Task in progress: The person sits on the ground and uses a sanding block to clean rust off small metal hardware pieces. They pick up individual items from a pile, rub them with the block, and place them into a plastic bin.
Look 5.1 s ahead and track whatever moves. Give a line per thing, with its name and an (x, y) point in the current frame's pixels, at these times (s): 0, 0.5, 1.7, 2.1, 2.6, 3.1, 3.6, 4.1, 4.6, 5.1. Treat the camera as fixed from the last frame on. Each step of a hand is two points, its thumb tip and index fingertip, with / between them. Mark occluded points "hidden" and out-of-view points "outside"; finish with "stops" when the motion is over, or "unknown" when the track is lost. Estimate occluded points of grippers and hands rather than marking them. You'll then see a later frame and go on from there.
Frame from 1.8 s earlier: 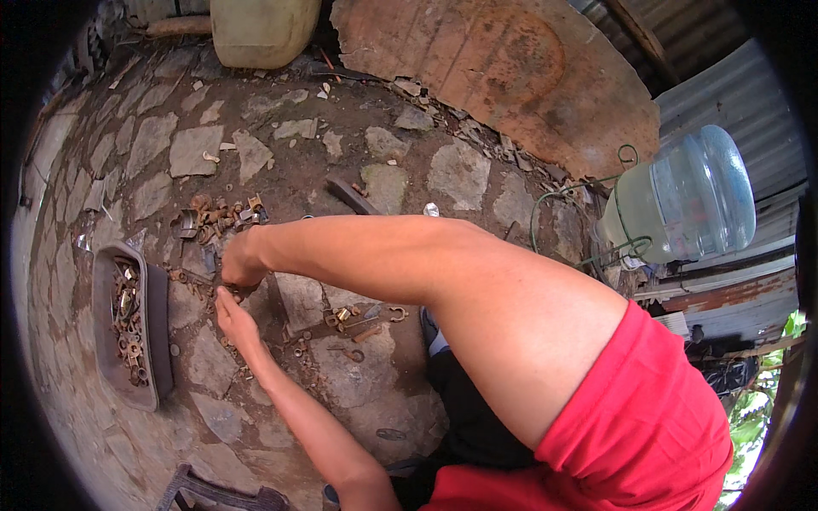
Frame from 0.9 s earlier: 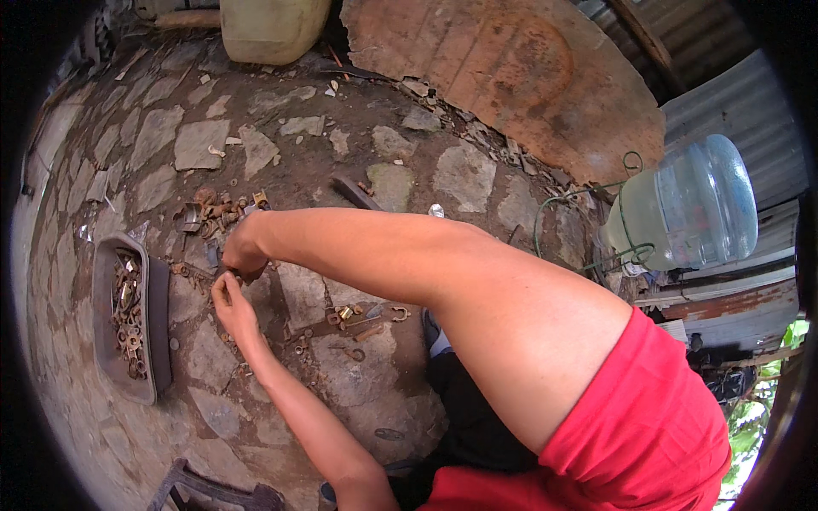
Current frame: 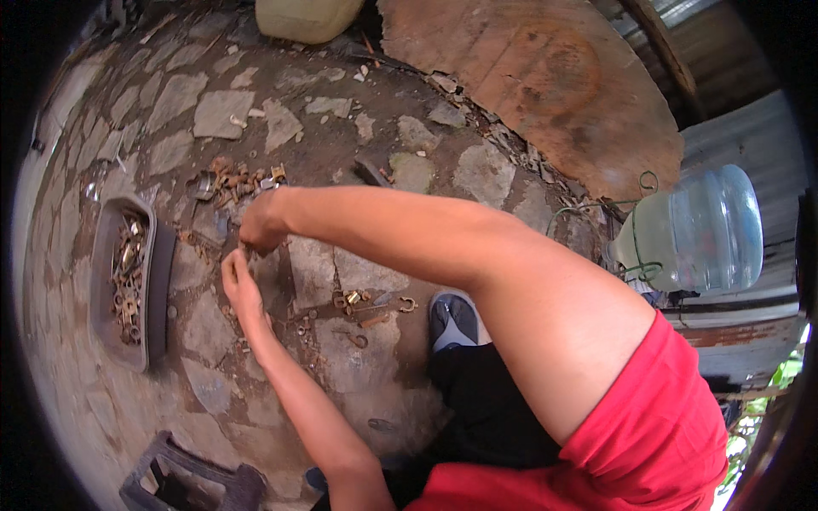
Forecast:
reddish-brown sandpaper piece: hidden (258, 249) (256, 255) (258, 234) (280, 194) (238, 184) (284, 166) (373, 248) (307, 267) (245, 361)
flat rusty metal piece: hidden hidden hidden hidden hidden hidden hidden (336, 320) (281, 333) (235, 357)
left hand: (234, 250)/(243, 249) (239, 251)/(250, 252) (236, 253)/(248, 256) (227, 256)/(244, 260) (156, 238)/(154, 246) (290, 264)/(284, 249) (332, 316)/(332, 299) (342, 322)/(337, 316) (278, 338)/(281, 336) (233, 363)/(236, 348)
right hand: (267, 253)/(266, 243) (263, 257)/(261, 244) (263, 260)/(257, 251) (261, 240)/(261, 227) (291, 191)/(289, 188) (251, 192)/(245, 185) (287, 202)/(265, 151) (361, 251)/(365, 233) (301, 242)/(296, 229) (260, 364)/(218, 352)

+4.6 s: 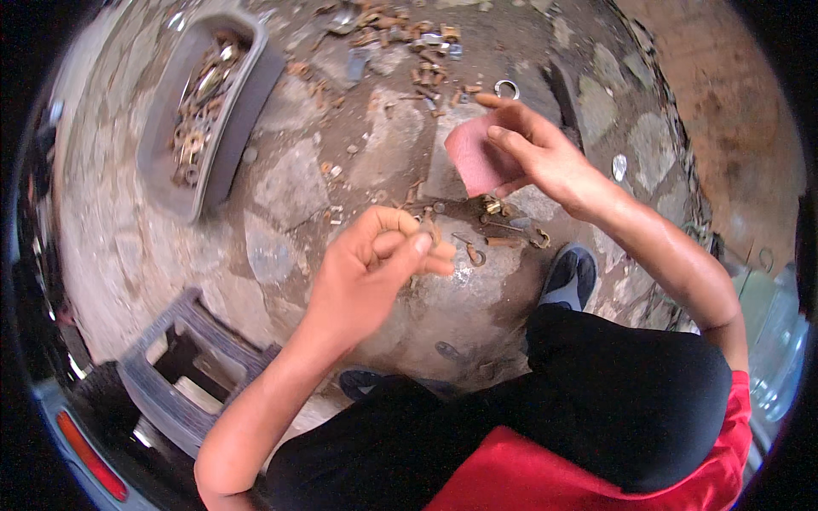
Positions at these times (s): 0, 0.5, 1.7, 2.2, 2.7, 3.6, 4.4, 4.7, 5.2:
reddish-brown sandpaper piece: (481, 156) (356, 253) (347, 221) (332, 222) (381, 187) (329, 233) (313, 294) (319, 286) (349, 272)
flat rusty metal piece: (427, 233) (337, 240) (353, 230) (325, 239) (296, 250) (318, 303) (308, 279) (297, 271) hidden
left hand: (423, 238)/(423, 235) (331, 247)/(342, 228) (351, 236)/(359, 230) (348, 236)/(360, 232) (288, 258)/(294, 249) (335, 315)/(301, 296) (319, 283)/(275, 277) (312, 286)/(283, 257) (324, 272)/(324, 236)
right hand: (493, 123)/(478, 103) (374, 261)/(316, 229) (338, 242)/(345, 211) (330, 238)/(333, 214) (392, 187)/(374, 156) (322, 239)/(324, 212) (302, 309)/(308, 266) (330, 332)/(308, 256) (349, 297)/(331, 247)

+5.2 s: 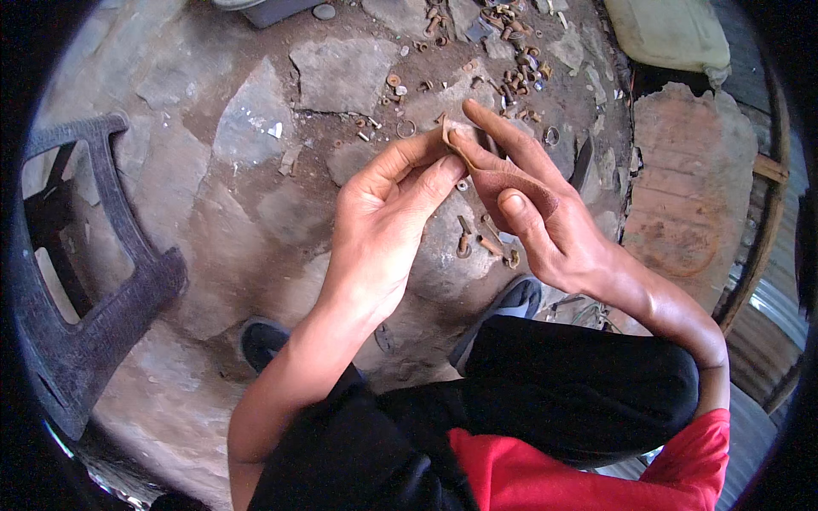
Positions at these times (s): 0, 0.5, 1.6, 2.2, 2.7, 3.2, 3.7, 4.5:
reddish-brown sandpaper piece: (498, 176) (504, 166) (505, 147) (473, 178) (479, 218) (482, 215) (489, 231) (492, 244)
small rusty bolt: hidden hidden (424, 206) (438, 183) (454, 183) (469, 191) (473, 199) (480, 213)
left hand: (446, 160)/(450, 127) outside (410, 205)/(413, 199) (435, 190)/(432, 171) (449, 195)/(446, 179) (461, 204)/(458, 189) (467, 218)/(476, 200) (476, 223)/(469, 207)
right hand: (505, 200)/(460, 142) (527, 155)/(502, 142) (508, 164)/(486, 130) (475, 204)/(455, 158) (476, 205)/(459, 169) (484, 201)/(477, 178) (483, 214)/(473, 191) (487, 226)/(488, 211)

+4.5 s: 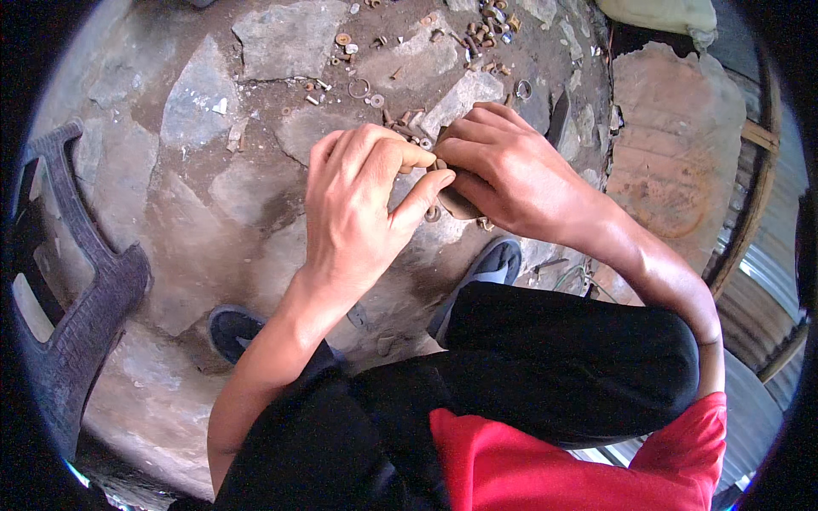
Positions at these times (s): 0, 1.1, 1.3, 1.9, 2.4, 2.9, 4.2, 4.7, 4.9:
reddish-brown sandpaper piece: (458, 199) (457, 194) (460, 193) (459, 189) (456, 190) (456, 187) (435, 138) (398, 105) (415, 138)
small rusty bolt: (440, 165) (439, 162) (438, 158) (437, 148) (434, 152) (435, 150) (427, 142) hidden hidden
left hand: (436, 177)/(427, 159) (432, 172)/(424, 151) (437, 166)/(423, 145) (435, 158)/(421, 136) (428, 159)/(421, 138) (424, 160)/(416, 141) (422, 134)/(420, 132) (408, 130)/(412, 132) (389, 123)/(403, 119)
right hand: (451, 180)/(451, 163) (450, 181)/(445, 161) (451, 180)/(447, 160) (448, 170)/(447, 153) (450, 173)/(443, 153) (451, 169)/(443, 147) (428, 195)/(393, 87) (449, 153)/(392, 93) (414, 196)/(389, 90)

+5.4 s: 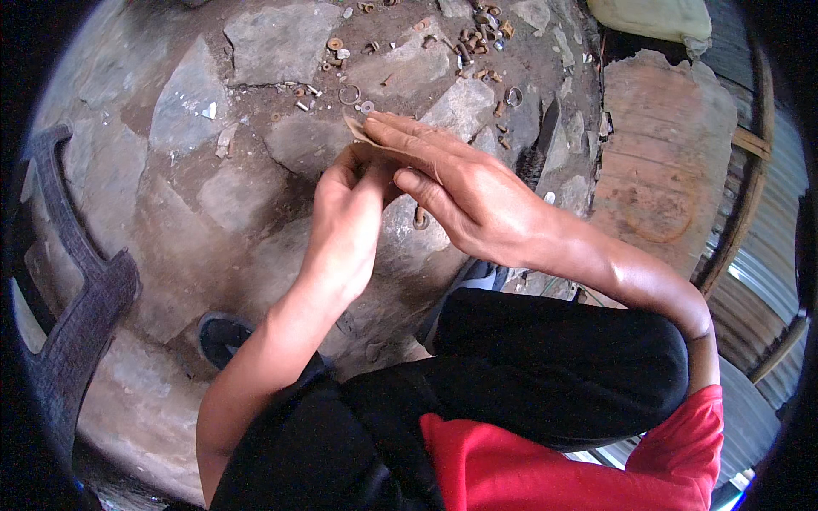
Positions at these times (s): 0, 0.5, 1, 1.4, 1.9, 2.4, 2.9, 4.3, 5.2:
reddish-brown sandpaper piece: (394, 147) (406, 150) (415, 130) (393, 130) (382, 139) (376, 136) (379, 126) (388, 105) (392, 101)
left hand: (396, 156)/(409, 143) (396, 161)/(412, 167) (404, 150)/(404, 154) (412, 162)/(405, 168) (403, 170)/(410, 161) (406, 166)/(414, 158) (397, 152)/(409, 162) (398, 137)/(397, 143) (375, 118)/(386, 127)
right hand: (406, 178)/(378, 124) (402, 172)/(382, 137) (411, 143)/(387, 125) (410, 139)/(383, 127) (387, 162)/(366, 131) (387, 157)/(364, 123) (391, 147)/(366, 118) (397, 120)/(356, 106) (386, 126)/(352, 96)

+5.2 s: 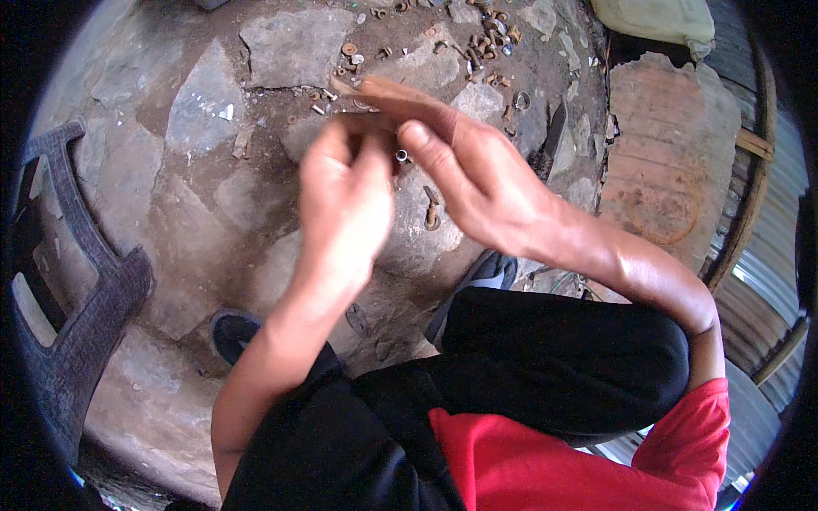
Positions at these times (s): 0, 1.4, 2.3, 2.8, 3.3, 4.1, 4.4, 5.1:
reddish-brown sandpaper piece: (406, 109) (407, 117) (369, 79) (350, 92) (368, 92) (383, 68) (383, 74) (477, 21)
left hand: (389, 124)/(400, 132) (388, 114)/(392, 126) (418, 142)/(410, 111) (392, 133)/(395, 100) (393, 122)/(408, 117) (388, 114)/(384, 128) (395, 126)/(383, 126) (413, 141)/(397, 106)
right hand: (402, 133)/(367, 103) (422, 126)/(397, 103) (414, 164)/(373, 62) (393, 161)/(361, 78) (408, 133)/(373, 67) (397, 105)/(364, 65) (410, 106)/(374, 71) (555, 40)/outside

